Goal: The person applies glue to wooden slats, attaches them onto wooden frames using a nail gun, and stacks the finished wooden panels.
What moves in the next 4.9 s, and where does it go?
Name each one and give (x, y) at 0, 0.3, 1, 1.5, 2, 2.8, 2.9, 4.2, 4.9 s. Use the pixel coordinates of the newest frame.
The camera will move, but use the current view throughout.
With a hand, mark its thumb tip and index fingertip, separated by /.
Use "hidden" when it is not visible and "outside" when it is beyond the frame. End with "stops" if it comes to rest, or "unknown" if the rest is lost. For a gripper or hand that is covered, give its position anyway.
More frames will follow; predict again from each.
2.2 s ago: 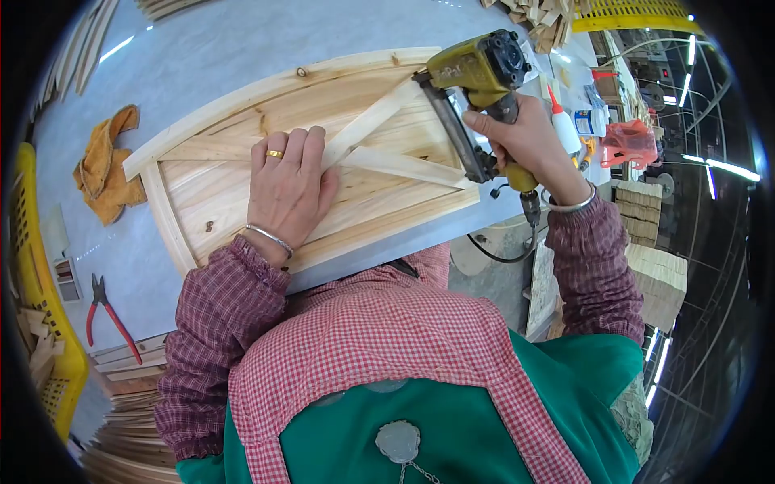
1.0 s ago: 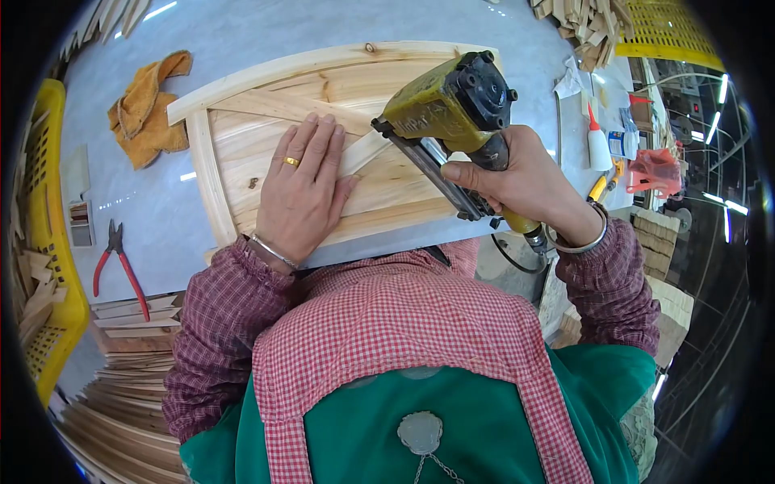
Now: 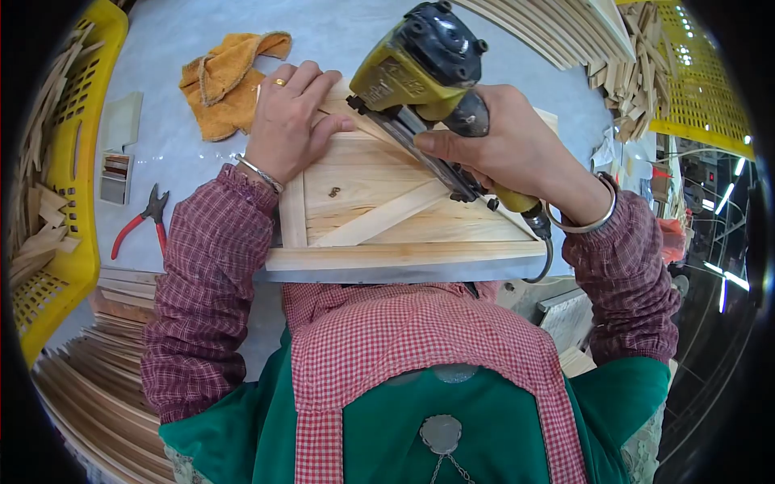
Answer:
yellow pneumatic nail gun: (430, 94) (425, 99) (434, 208) (437, 209) (619, 191) (607, 184) (615, 189) hidden hidden
wooden panel with X brace: (412, 181) (412, 181) (412, 181) (412, 181) (449, 131) (459, 148) (446, 147) outside outside
left hand: (352, 119)/(341, 76) (349, 118)/(338, 76) (334, 247)/(322, 216) (333, 240)/(322, 210) (339, 229)/(349, 209) (377, 84)/(378, 43) (388, 83)/(381, 52) outside outside
right hand: (425, 140)/(438, 127) (416, 142)/(435, 133) (433, 268)/(433, 231) (436, 271)/(439, 235) (601, 204)/(609, 201) (603, 202)/(619, 192) (608, 203)/(627, 197) (421, 195)/(411, 170) outside/(115, 479)

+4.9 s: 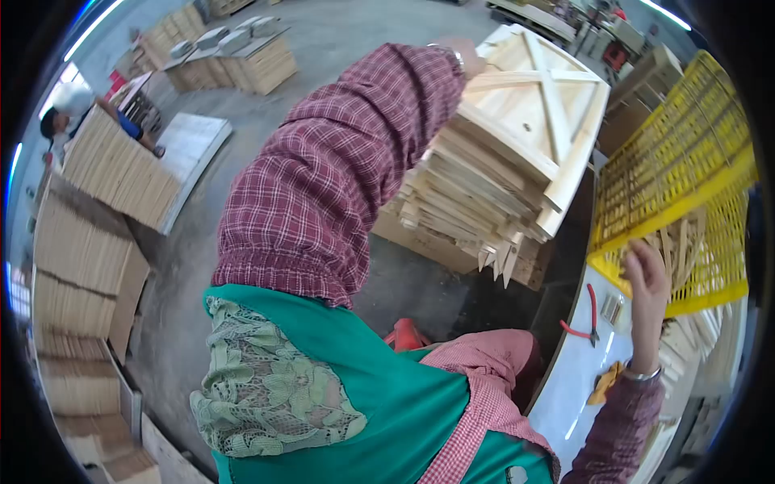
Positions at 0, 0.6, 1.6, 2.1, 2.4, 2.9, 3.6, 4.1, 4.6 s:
left hand: (488, 66)/(466, 60) (495, 72)/(465, 75) (485, 78)/(480, 71) (519, 89)/(502, 65) (518, 89)/(500, 66) (512, 101)/(507, 70) (515, 91)/(503, 63) stops
right hand: (628, 261)/(627, 248) (603, 138)/(604, 133) (610, 148)/(598, 142) (547, 342)/(548, 336) (545, 355)/(543, 348) (475, 346)/(475, 338) (463, 347)/(467, 344) stops

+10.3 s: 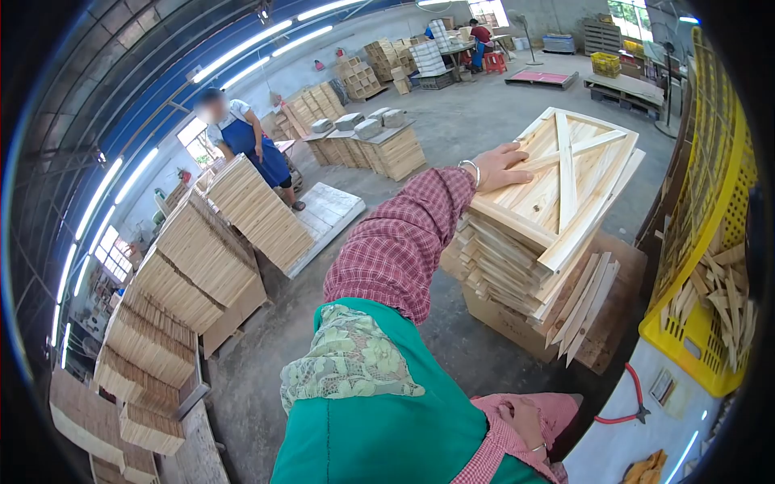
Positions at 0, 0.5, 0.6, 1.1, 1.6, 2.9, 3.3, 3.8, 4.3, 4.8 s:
right hand: (501, 407)/(506, 403) (500, 409)/(506, 400) (499, 410)/(506, 400) (499, 409)/(505, 403) (499, 408)/(505, 402) (520, 404)/(523, 401) stops

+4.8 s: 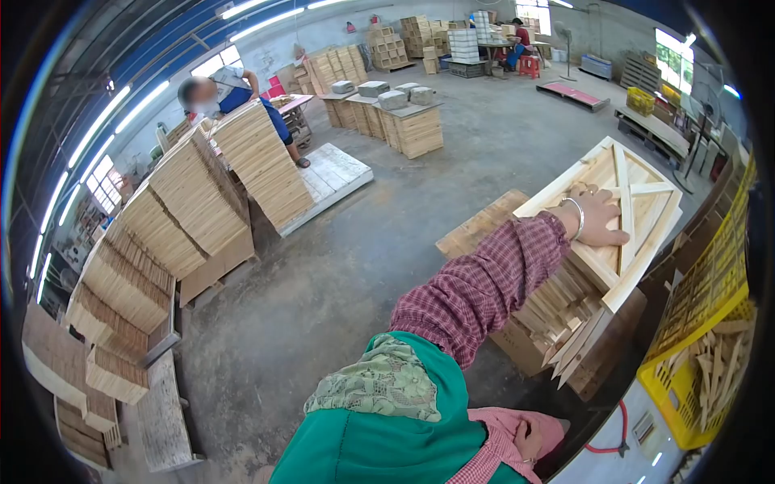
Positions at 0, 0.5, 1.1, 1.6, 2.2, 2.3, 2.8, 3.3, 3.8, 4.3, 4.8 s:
left hand: (624, 241)/(613, 214) (624, 244)/(613, 215) (623, 243)/(613, 218) (626, 238)/(613, 218) (630, 234)/(617, 220) (631, 234)/(618, 218) (624, 192)/(623, 184) outside/(646, 475) unknown
right hand: (524, 422)/(526, 417) (524, 422)/(525, 417) (523, 425)/(523, 422) (519, 433)/(523, 429) (521, 443)/(525, 439) (520, 445)/(524, 441) (519, 455)/(523, 452) unknown

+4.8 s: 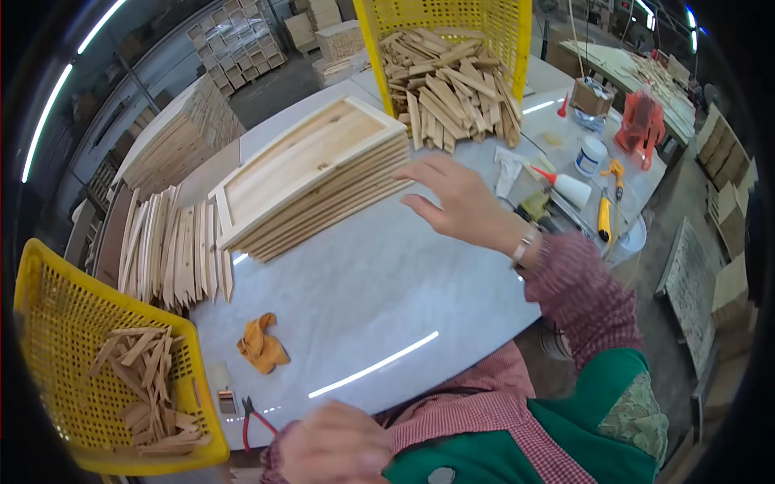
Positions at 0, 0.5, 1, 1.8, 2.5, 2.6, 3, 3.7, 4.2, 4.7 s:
plain framed wooden panel: (309, 163) (301, 173) (325, 235) (393, 339) (390, 341) (388, 344) (382, 333) stops
long pointed wooden slat: hidden hidden hidden hidden hidden hidden hidden (198, 267) (208, 254) (188, 307)
left hand: (384, 478)/(367, 449) (265, 375)/(282, 364) (255, 474)/(270, 471) outside (403, 477)/(407, 480) (406, 480)/(409, 479) (305, 370)/(301, 363) (223, 325)/(222, 320) (215, 279)/(212, 283) (201, 330)/(212, 325)
right hand: (415, 194)/(404, 174) (356, 161)/(336, 151) (402, 249)/(365, 243) (451, 379)/(436, 358) (449, 380)/(436, 363) (447, 377)/(434, 361) (448, 372)/(435, 356) (445, 364)/(431, 348) (447, 364)/(432, 350) (440, 364)/(428, 350)

